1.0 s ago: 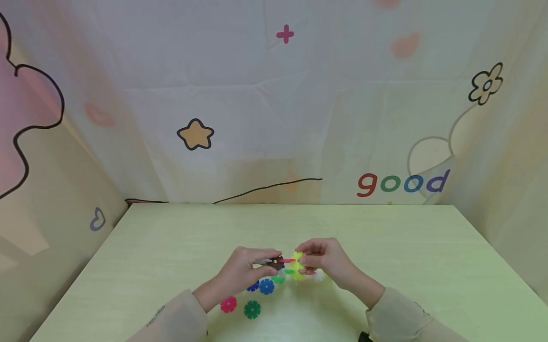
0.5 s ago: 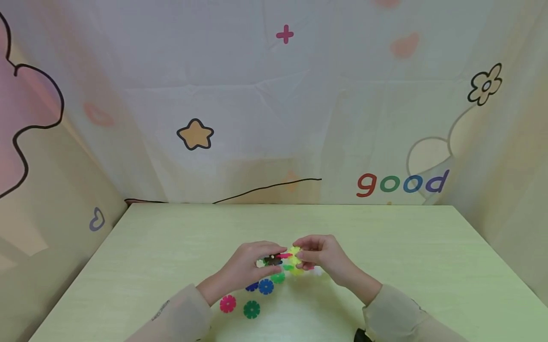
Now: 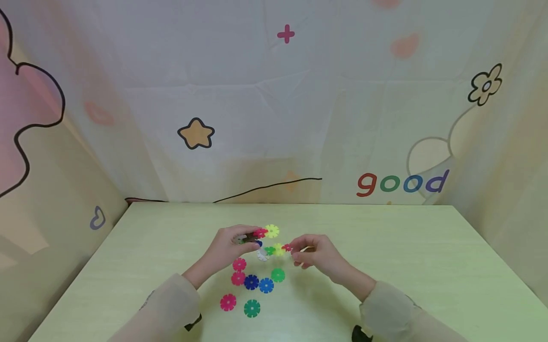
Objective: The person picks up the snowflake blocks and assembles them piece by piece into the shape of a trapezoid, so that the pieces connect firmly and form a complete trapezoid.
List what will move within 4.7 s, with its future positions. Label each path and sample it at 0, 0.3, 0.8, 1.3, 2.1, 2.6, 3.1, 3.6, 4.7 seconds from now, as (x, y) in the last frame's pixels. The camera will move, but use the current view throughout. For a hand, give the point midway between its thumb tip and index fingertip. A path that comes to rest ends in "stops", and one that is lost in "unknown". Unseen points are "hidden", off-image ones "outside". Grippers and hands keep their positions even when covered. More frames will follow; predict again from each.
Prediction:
multicolored snowflake block chain: (261, 242) (253, 235) (250, 235) (252, 238) (268, 254) (275, 264) (277, 266) (277, 268) (268, 266)
yellow snowflake block: (272, 231) (255, 221) (251, 222) (252, 224) (274, 240) (282, 251) (284, 254) (283, 254) (272, 252)
light green snowflake block: (277, 276) (277, 276) (277, 275) (280, 276) (294, 248) (296, 249) (296, 253) (293, 252) (282, 250)
left hand: (265, 234) (251, 225) (247, 224) (248, 226) (267, 240) (273, 249) stops
right hand: (291, 246) (283, 262) (279, 267) (281, 268) (296, 241) (299, 242) (299, 246) (296, 245) (291, 243)

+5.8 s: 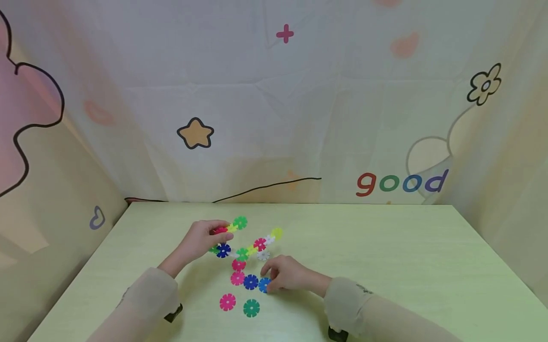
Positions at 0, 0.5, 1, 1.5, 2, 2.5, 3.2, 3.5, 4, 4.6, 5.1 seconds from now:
multicolored snowflake block chain: (237, 245) (239, 249) (242, 254) (257, 266) (266, 267) (270, 272) (273, 284) (275, 277) (281, 282) (252, 260) (221, 240)
yellow snowflake block: (231, 227) (234, 230) (239, 235) (257, 249) (266, 256) (271, 264) (273, 273) (274, 267) (275, 270) (245, 248) (213, 228)
light green snowflake block: (240, 222) (243, 225) (248, 231) (267, 246) (277, 255) (282, 263) (283, 271) (285, 265) (285, 266) (256, 244) (221, 223)
light blue snowflake block: (265, 285) (266, 286) (277, 280) (293, 256) (293, 253) (295, 263) (295, 271) (297, 263) (297, 264) (267, 239) (231, 217)
left hand: (238, 226) (240, 228) (245, 234) (262, 247) (269, 254) (273, 261) (276, 268) (278, 265) (287, 263) (261, 243) (229, 223)
right hand: (266, 275) (268, 277) (279, 271) (293, 249) (294, 245) (294, 253) (295, 260) (296, 251) (296, 250) (288, 238) (272, 250)

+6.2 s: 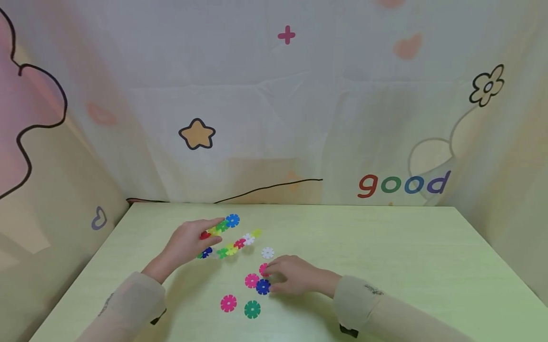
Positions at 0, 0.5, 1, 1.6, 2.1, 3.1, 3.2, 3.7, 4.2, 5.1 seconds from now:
multicolored snowflake block chain: (222, 242) (230, 246) (230, 249) (236, 254) (248, 263) (262, 274) (262, 274) (263, 277) (266, 273) (269, 276)
yellow snowflake block: (214, 231) (222, 235) (223, 236) (232, 241) (245, 249) (256, 258) (256, 258) (257, 261) stops
light green snowflake block: (223, 226) (232, 230) (233, 233) (242, 238) (255, 249) (266, 256) stops
light blue snowflake block: (232, 220) (243, 225) (244, 228) (253, 235) (267, 248) (278, 257) stops
pink snowflake block: (265, 270) (285, 279) (285, 281) (293, 281) (308, 266) (292, 257) (292, 258) (291, 262) (290, 251) (289, 253)
left hand: (230, 226) (239, 230) (240, 233) (247, 238) (259, 246) (268, 254) (268, 254) (269, 256) (272, 253) (284, 253)
right hand: (268, 275) (282, 272) (286, 274) (292, 275) (308, 258) (292, 251) (292, 252) (290, 255) (290, 243) (289, 245)

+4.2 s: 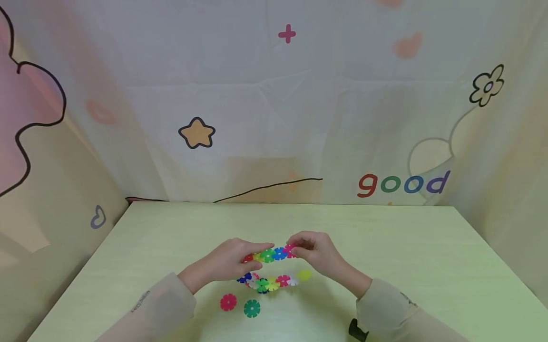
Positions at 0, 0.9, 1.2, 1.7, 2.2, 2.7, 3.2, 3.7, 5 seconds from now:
multicolored snowflake block chain: (265, 273) (269, 275) (257, 271) (225, 245) (215, 245) (215, 246) (221, 249) (238, 259) (257, 260)
light green snowflake block: (267, 256) (268, 257) (259, 253) (220, 228) (211, 225) (211, 227) (218, 230) (239, 241) (256, 252)
light blue snowflake block: (279, 254) (278, 256) (270, 251) (231, 225) (221, 223) (221, 224) (229, 228) (249, 241) (266, 251)
pink snowflake block: (290, 251) (289, 253) (282, 250) (242, 220) (231, 218) (231, 221) (240, 224) (261, 238) (278, 249)
white snowflake block: (268, 252) (268, 252) (268, 252) (268, 252) (267, 251) (267, 252) (276, 256) (284, 244) (289, 247)
left hand: (272, 252) (283, 253) (276, 249) (239, 224) (230, 221) (229, 223) (237, 227) (256, 238) (271, 249)
right hand: (290, 243) (289, 245) (286, 240) (279, 241) (271, 243) (271, 246) (279, 248) (285, 236) (291, 238)

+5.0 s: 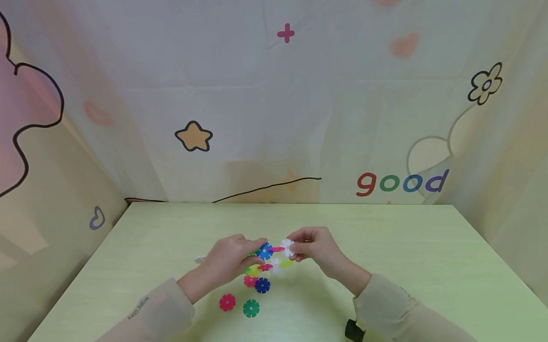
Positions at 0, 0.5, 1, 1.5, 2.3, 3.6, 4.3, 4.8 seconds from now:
multicolored snowflake block chain: (256, 260) (258, 254) (261, 256) (263, 256) (226, 239) (222, 244) (234, 248) (244, 258)
light green snowflake block: (255, 252) (257, 245) (257, 248) (257, 252) (218, 231) (214, 234) (228, 241) (238, 249)
light blue snowflake block: (265, 251) (267, 244) (268, 246) (266, 249) (227, 227) (223, 230) (238, 237) (249, 247)
pink snowflake block: (277, 249) (278, 240) (279, 243) (277, 243) (237, 220) (233, 225) (248, 231) (260, 242)
white snowflake block: (288, 247) (288, 239) (288, 241) (286, 241) (246, 216) (243, 221) (258, 227) (271, 241)
pink snowflake block: (250, 280) (250, 280) (250, 280) (250, 280) (250, 280) (254, 280) (275, 278) (293, 250)
dark blue snowflake block: (262, 285) (262, 285) (262, 285) (262, 285) (262, 285) (267, 288) (278, 295) (278, 295)
left hand: (270, 249) (272, 241) (275, 243) (279, 245) (242, 224) (239, 227) (253, 234) (263, 244)
right hand: (290, 238) (291, 228) (291, 230) (290, 231) (269, 255) (256, 274) (277, 268) (294, 244)

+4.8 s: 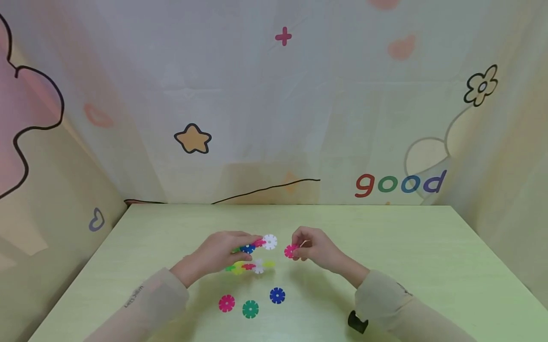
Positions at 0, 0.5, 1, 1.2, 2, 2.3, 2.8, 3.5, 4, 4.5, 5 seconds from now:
multicolored snowflake block chain: (243, 258) (248, 264) (250, 269) (250, 271) (254, 266) (254, 267) (258, 267) (241, 268) (232, 269) stops
light green snowflake block: (237, 250) (241, 254) (242, 257) (243, 258) (250, 252) (250, 253) (244, 254) (236, 256) (225, 256) stops
pink snowflake block: (259, 243) (263, 248) (264, 251) (265, 252) (267, 243) (265, 244) (264, 242) (245, 234) (235, 233) stops
white snowflake block: (270, 241) (275, 247) (276, 249) (277, 251) (278, 238) (276, 239) (273, 238) (254, 228) (243, 227) stops
pink snowflake block: (291, 251) (289, 246) (289, 249) (289, 251) (287, 233) (285, 233) (280, 233) (261, 222) (248, 219) stops
left hand: (262, 245) (266, 250) (267, 252) (267, 253) (274, 242) (276, 240) (283, 235) (263, 226) (251, 224) stops
right hand: (293, 244) (292, 239) (291, 243) (290, 244) (289, 227) (287, 226) (283, 226) (285, 236) (280, 276) (277, 287) (283, 282)

